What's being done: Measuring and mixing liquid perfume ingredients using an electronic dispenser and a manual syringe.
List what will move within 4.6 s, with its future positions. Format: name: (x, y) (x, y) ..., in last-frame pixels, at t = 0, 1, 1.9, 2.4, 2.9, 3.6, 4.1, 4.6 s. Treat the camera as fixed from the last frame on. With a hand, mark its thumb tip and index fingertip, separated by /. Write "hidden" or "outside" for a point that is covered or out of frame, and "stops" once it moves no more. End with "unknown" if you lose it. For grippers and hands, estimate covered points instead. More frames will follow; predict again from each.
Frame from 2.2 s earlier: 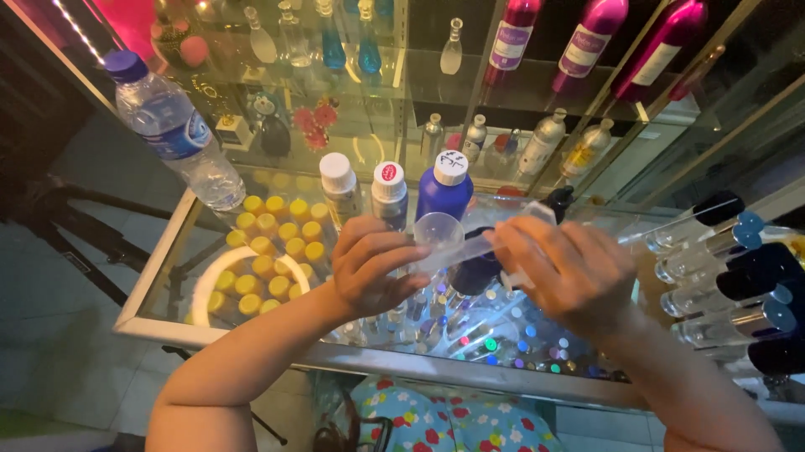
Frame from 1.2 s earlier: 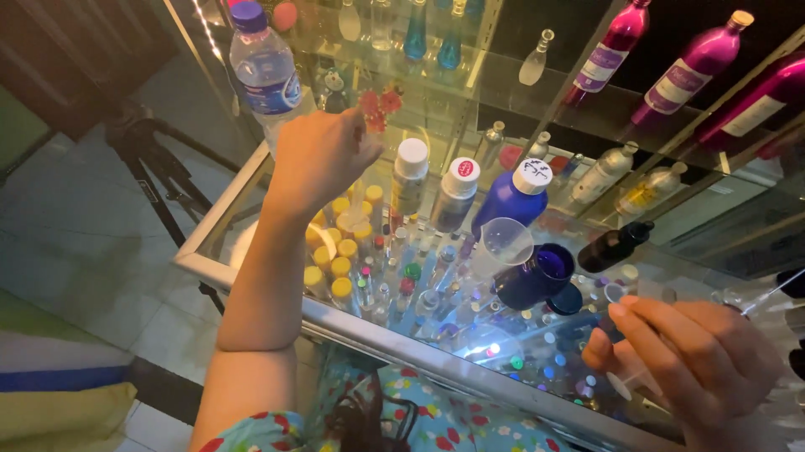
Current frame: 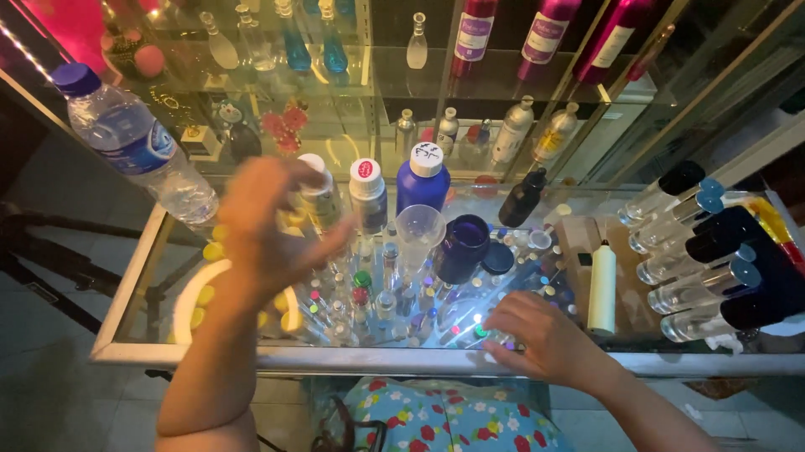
dark round jar lid: (497, 259) (493, 266) (478, 235) stops
left hand: (358, 211)/(321, 184) (449, 274)/(416, 196) (455, 281)/(432, 212) (457, 285)/(436, 217) stops
right hand: (484, 347)/(484, 335) (489, 284)/(490, 253) (484, 253)/(461, 226) (481, 257)/(460, 231) (474, 257)/(461, 232) (469, 242)/(491, 228) (485, 259)/(454, 227) (477, 260)/(459, 229)

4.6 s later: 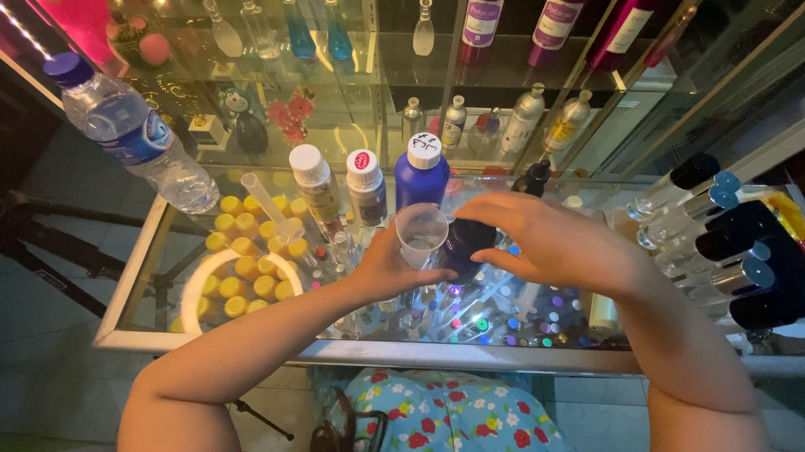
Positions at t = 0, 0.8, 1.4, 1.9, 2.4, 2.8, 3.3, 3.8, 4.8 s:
right hand: (475, 255)/(458, 223) (482, 230)/(485, 206) (475, 235)/(466, 205) (477, 270)/(472, 227) (472, 244)/(452, 213) (468, 251)/(458, 220) (478, 251)/(497, 236) (473, 266)/(499, 253) (462, 259)/(454, 226)

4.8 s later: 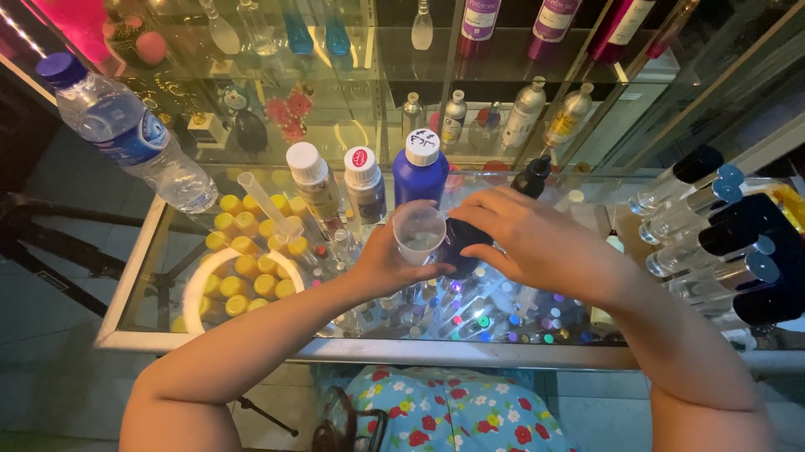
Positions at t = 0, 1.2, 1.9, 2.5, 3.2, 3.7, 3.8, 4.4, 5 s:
clear plastic measuring cup: (419, 232) (425, 239) (426, 238) (426, 236) (428, 237) (444, 239) (442, 238) (448, 234) (451, 235)
dark blue jar: (464, 247) (471, 204) (476, 187) stops
dark round jar lid: (469, 230) (477, 181) (483, 166) stops
pale green electric mixer wand: (609, 282) (609, 282) (609, 282) (606, 278) (619, 342) (517, 204) (509, 189) (521, 182) (532, 178)
left hand: (452, 271)/(433, 205) (450, 276)/(446, 225) (443, 278)/(443, 233) (441, 274)/(443, 229) (432, 272)/(441, 226) (443, 273)/(433, 224) (443, 270)/(431, 225) (434, 250)/(447, 219) (433, 248)/(453, 223)
right hand: (463, 253)/(455, 220) (470, 194)/(472, 166) (522, 186)/(532, 127) (576, 287)/(626, 260) (632, 374)/(635, 311) (553, 217)/(554, 185) (550, 185)/(541, 171) (560, 178)/(545, 174) (581, 177)/(567, 167)

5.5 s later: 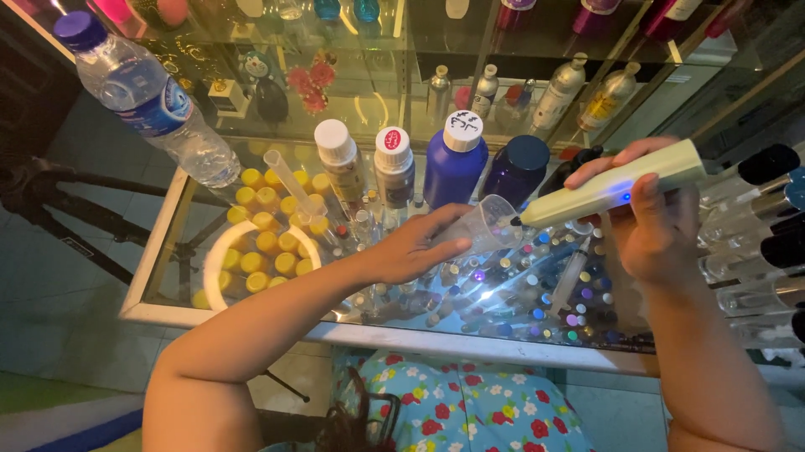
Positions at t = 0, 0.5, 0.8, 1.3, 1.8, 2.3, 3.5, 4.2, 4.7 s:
pale green electric mixer wand: (610, 186) (582, 195) (576, 196) (598, 189) (613, 187) (589, 193) (592, 194) (612, 192) (595, 195)
right hand: (644, 177)/(623, 163) (607, 189)/(592, 173) (600, 191)/(585, 176) (629, 185)/(608, 168) (646, 181)/(624, 164) (620, 188)/(601, 173) (621, 190)/(603, 173) (645, 184)/(624, 167) (624, 190)/(606, 172)

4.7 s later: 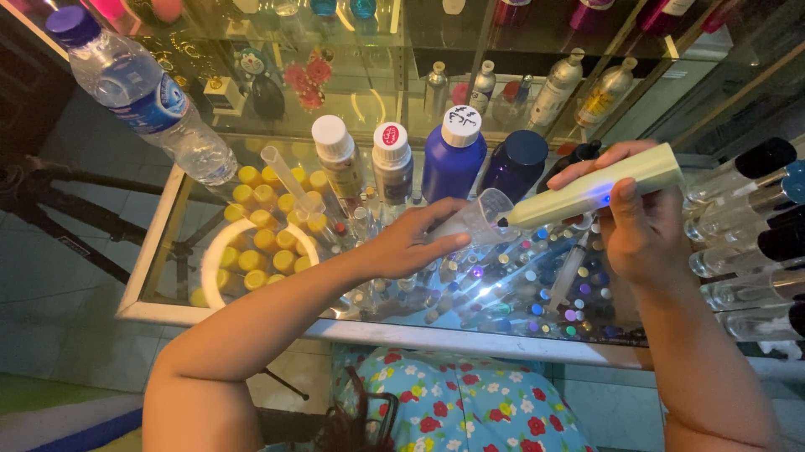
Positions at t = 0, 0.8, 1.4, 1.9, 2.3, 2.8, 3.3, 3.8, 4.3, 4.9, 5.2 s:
pale green electric mixer wand: (592, 187) (575, 191) (585, 188) (596, 185) (602, 185) (583, 190) (575, 191) (589, 187) (605, 182) (599, 186) (584, 189)
right hand: (622, 182)/(603, 164) (599, 186)/(586, 171) (613, 183)/(595, 168) (627, 177)/(606, 162) (632, 177)/(611, 162) (607, 185)/(592, 170) (597, 187)/(584, 172) (616, 180)/(599, 165) (637, 177)/(614, 161) (627, 180)/(609, 163) (610, 184)/(594, 167)

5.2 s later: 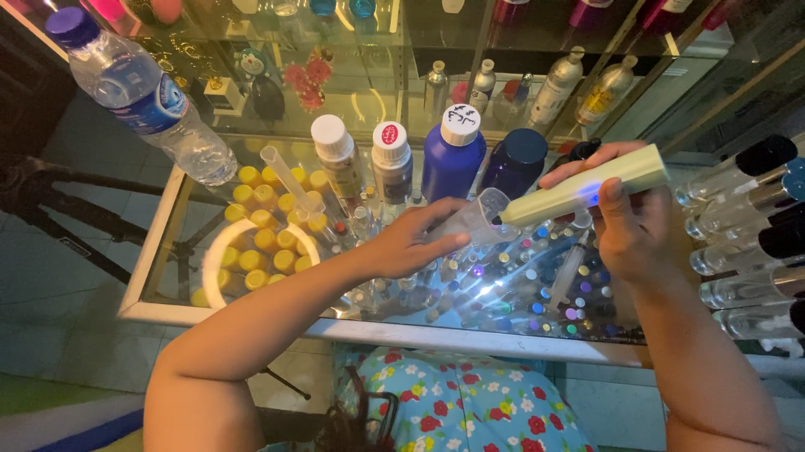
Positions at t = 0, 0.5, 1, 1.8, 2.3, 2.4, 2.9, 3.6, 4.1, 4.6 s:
pale green electric mixer wand: (582, 187) (573, 189) (584, 185) (602, 182) (587, 187) (581, 189) (576, 190) (602, 185) (608, 184) (588, 189)
right hand: (608, 182)/(593, 165) (594, 184)/(582, 169) (610, 178)/(595, 164) (631, 173)/(615, 160) (613, 180)/(597, 165) (608, 182)/(593, 166) (600, 186)/(585, 170) (633, 180)/(613, 162) (639, 179)/(621, 160) (617, 185)/(600, 167)

